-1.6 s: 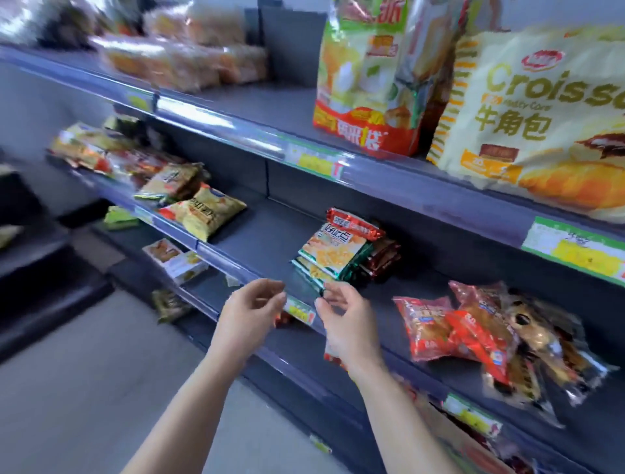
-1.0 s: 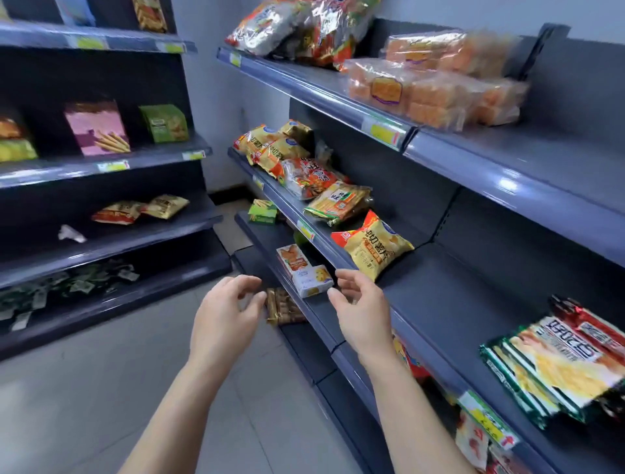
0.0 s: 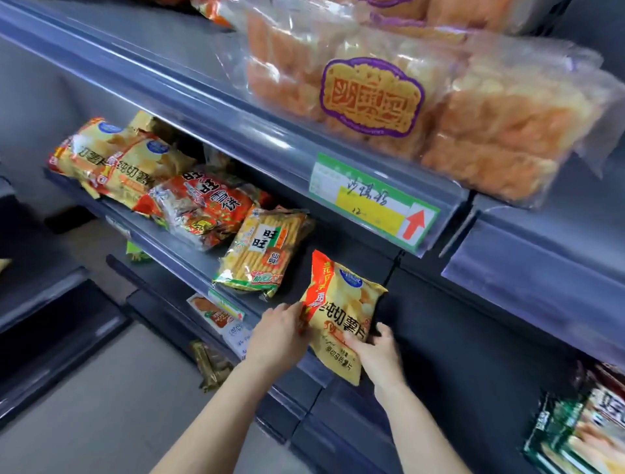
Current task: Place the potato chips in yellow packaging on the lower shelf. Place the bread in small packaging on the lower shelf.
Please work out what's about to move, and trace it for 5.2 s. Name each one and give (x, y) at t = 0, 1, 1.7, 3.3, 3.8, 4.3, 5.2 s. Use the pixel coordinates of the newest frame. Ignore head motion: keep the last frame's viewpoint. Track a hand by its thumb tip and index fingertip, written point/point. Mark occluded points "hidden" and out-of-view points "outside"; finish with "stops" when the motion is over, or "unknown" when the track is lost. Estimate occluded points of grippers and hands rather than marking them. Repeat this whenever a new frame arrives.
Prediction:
yellow potato chip bag: (340, 313) (273, 294) (91, 201) (145, 134) (145, 127) stops
small bread in clear wrapper: hidden (211, 152) (211, 152) hidden (183, 183) (185, 215) outside
left hand: (313, 323)/(306, 309) (242, 312)/(246, 295) (65, 229)/(58, 223) (121, 118)/(121, 117) (155, 160)/(161, 168) (158, 204)/(153, 193) (460, 449)/(457, 425)
right hand: (342, 333)/(375, 323) (298, 342)/(316, 312) (100, 213)/(114, 206) unknown

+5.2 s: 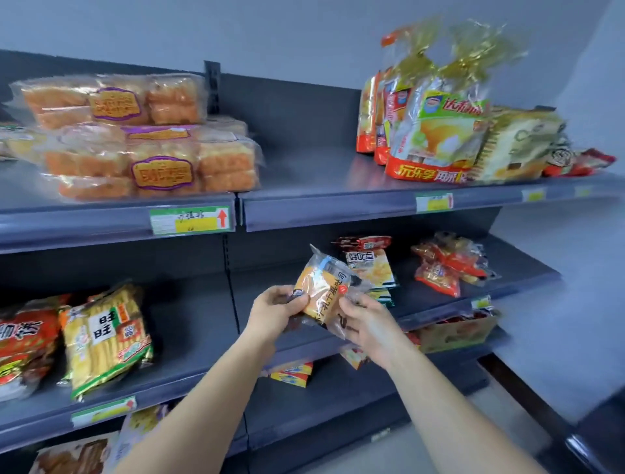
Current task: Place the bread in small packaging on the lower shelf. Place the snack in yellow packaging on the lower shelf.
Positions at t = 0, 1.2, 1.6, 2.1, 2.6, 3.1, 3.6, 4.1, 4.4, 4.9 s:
small bread in clear wrapper: (327, 290) (443, 246) (436, 244) (438, 246) hidden hidden hidden hidden hidden hidden
yellow rice cracker packs: (105, 337) (105, 337) (105, 337) (105, 337) (105, 337) (105, 337) (114, 336) (145, 313) (143, 318) (149, 305)
red snow cracker bag: (21, 344) (21, 344) (21, 344) (21, 344) (21, 344) (21, 344) (21, 344) (21, 344) (21, 344) (3, 356)
left hand: (306, 300)/(301, 297) (427, 258)/(423, 255) (412, 256)/(409, 253) (367, 267)/(366, 266) (215, 339)/(210, 334) (83, 405)/(87, 398) (83, 364)/(77, 374) (103, 342)/(98, 349) (83, 337)/(81, 329) outside
right hand: (336, 304)/(334, 294) (446, 251)/(450, 245) (432, 247)/(434, 239) (377, 256)/(378, 251) (268, 296)/(265, 296) (169, 332)/(167, 331) (124, 328)/(132, 334) (145, 310)/(151, 314) (149, 305)/(159, 292) (20, 356)/(46, 357)

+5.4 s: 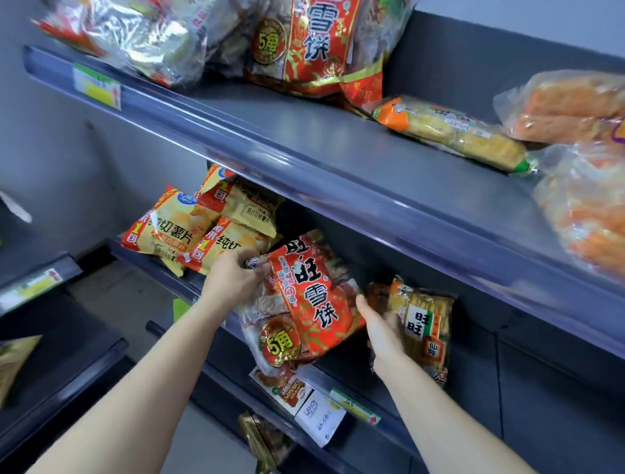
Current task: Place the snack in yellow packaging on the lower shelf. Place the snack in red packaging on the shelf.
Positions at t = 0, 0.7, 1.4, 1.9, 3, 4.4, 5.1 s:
red snow cracker bag: (301, 301) (220, 333) outside (323, 52) (312, 51) stops
yellow rice cracker pack: (454, 135) (454, 135) (454, 135) (480, 113) hidden (407, 469) (442, 353)
left hand: (268, 260)/(261, 257) (81, 237)/(13, 173) (284, 76)/outside (300, 97)/(290, 7) outside (333, 411)/(322, 364) (389, 370)/(389, 340)
right hand: (355, 288)/(379, 307) (322, 360)/(333, 318) outside (415, 92)/(407, 77) outside (416, 409)/(421, 389) (442, 348)/(461, 333)

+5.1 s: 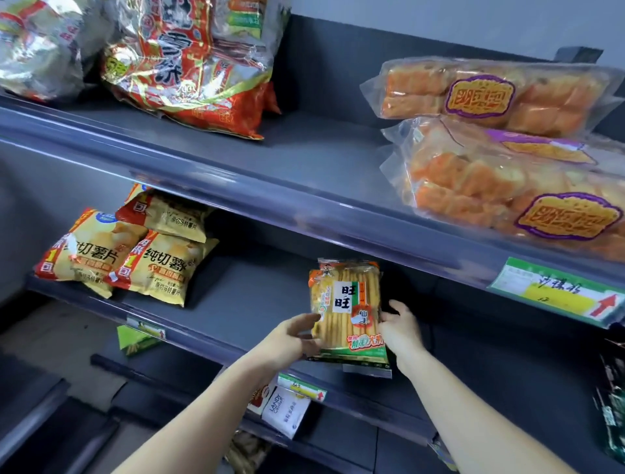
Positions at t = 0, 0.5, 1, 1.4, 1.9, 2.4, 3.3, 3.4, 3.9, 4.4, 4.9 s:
red snow cracker bag: (190, 64) (190, 64) (190, 64) (190, 64) (190, 64) (190, 64) (171, 25) (164, 20) (149, 12) (146, 5) (182, 2)
yellow rice cracker pack: (348, 315) (360, 307) (328, 289) (60, 259) (60, 259) (60, 259) hidden hidden hidden hidden hidden
red snow cracker bag: (272, 98) (272, 98) (272, 98) (272, 98) (272, 98) (272, 98) (272, 98) (272, 98) outside outside outside
left hand: (320, 345)/(321, 318) (332, 342)/(326, 338) (308, 312)/(299, 296) (192, 251)/(200, 238) (76, 180)/(97, 168) (42, 40)/(49, 42) (138, 12)/outside outside outside (169, 32)/outside (213, 40)/outside
right hand: (370, 316)/(388, 300) (371, 309)/(372, 308) (351, 287)/(362, 273) (223, 254)/(219, 246) (102, 184)/(89, 174) (169, 52)/(176, 46) (225, 55)/(249, 20) (211, 15)/(247, 26) (292, 11)/(274, 19) outside (322, 26)/(313, 30)

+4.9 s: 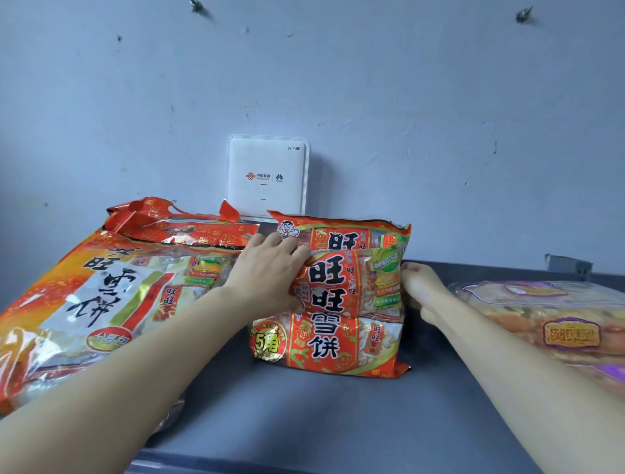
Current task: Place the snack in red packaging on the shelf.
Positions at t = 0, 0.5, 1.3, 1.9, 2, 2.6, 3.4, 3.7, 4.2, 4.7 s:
red snow cracker bag: (330, 311) (330, 313) (163, 305) (163, 305) (163, 305) (163, 305) (163, 305) (163, 305) (163, 305) (248, 307)
red snow cracker bag: (344, 237) (330, 233) stops
large orange snow cracker bag: (103, 308) (103, 308) (134, 338) (112, 320) (111, 320) (136, 283) (195, 260) (190, 257) (192, 255) (185, 248)
large orange snow cracker bag: (145, 209) (145, 209) (145, 209) (213, 271) (223, 274) (228, 262) hidden hidden hidden hidden
left hand: (311, 304)/(309, 249) (315, 300)/(305, 231) (127, 270)/(82, 241) (89, 262)/(51, 263) (86, 261)/(46, 260) (94, 234)/(42, 201) (167, 251)/(114, 190) (165, 256)/(117, 199) (159, 264)/(116, 207) (275, 290)/(270, 225)
right hand: (390, 272)/(389, 279) (362, 188)/(360, 193) (196, 259)/(228, 244) (208, 213)/(213, 212) (213, 212)/(238, 207) (226, 173)/(226, 175) (265, 139)/(250, 170) (233, 178)/(244, 185) (253, 197)/(264, 182) (258, 248)/(285, 239)

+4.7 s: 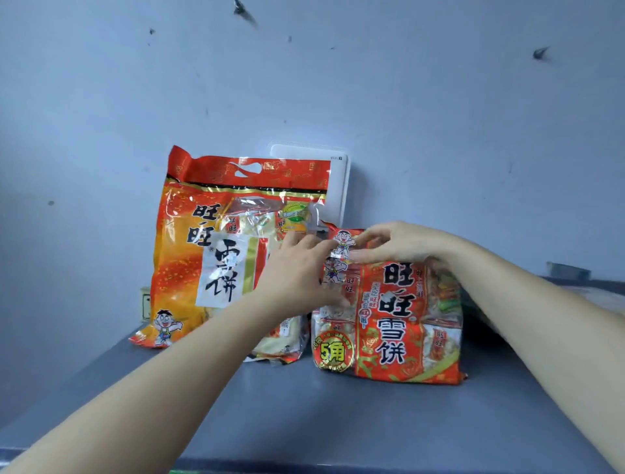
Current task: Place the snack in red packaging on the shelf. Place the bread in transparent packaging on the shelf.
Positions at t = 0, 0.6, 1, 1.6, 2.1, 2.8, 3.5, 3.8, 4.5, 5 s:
red snow cracker bag: (391, 318) (401, 318) (390, 313) (387, 314) (363, 311) stops
red snow cracker bag: (344, 237) (401, 242) (398, 238) (403, 242) stops
clear pastry pack with purple label: (591, 298) (591, 298) (591, 298) (591, 298) (578, 320) (600, 319) (603, 308) (609, 327) (602, 325) (622, 330)
left hand: (352, 299)/(336, 234) (374, 275)/(338, 236) (358, 258)/(335, 241) (416, 274)/(409, 252) (551, 329)/(522, 308) (570, 305)/(550, 320) (585, 326)/(548, 293) (594, 344)/(555, 325) (588, 328)/(578, 325) outside/(569, 360)
right hand: (344, 258)/(351, 248) (412, 310)/(410, 255) (418, 316)/(417, 235) (471, 302)/(482, 246) (621, 316)/outside outside outside outside outside outside

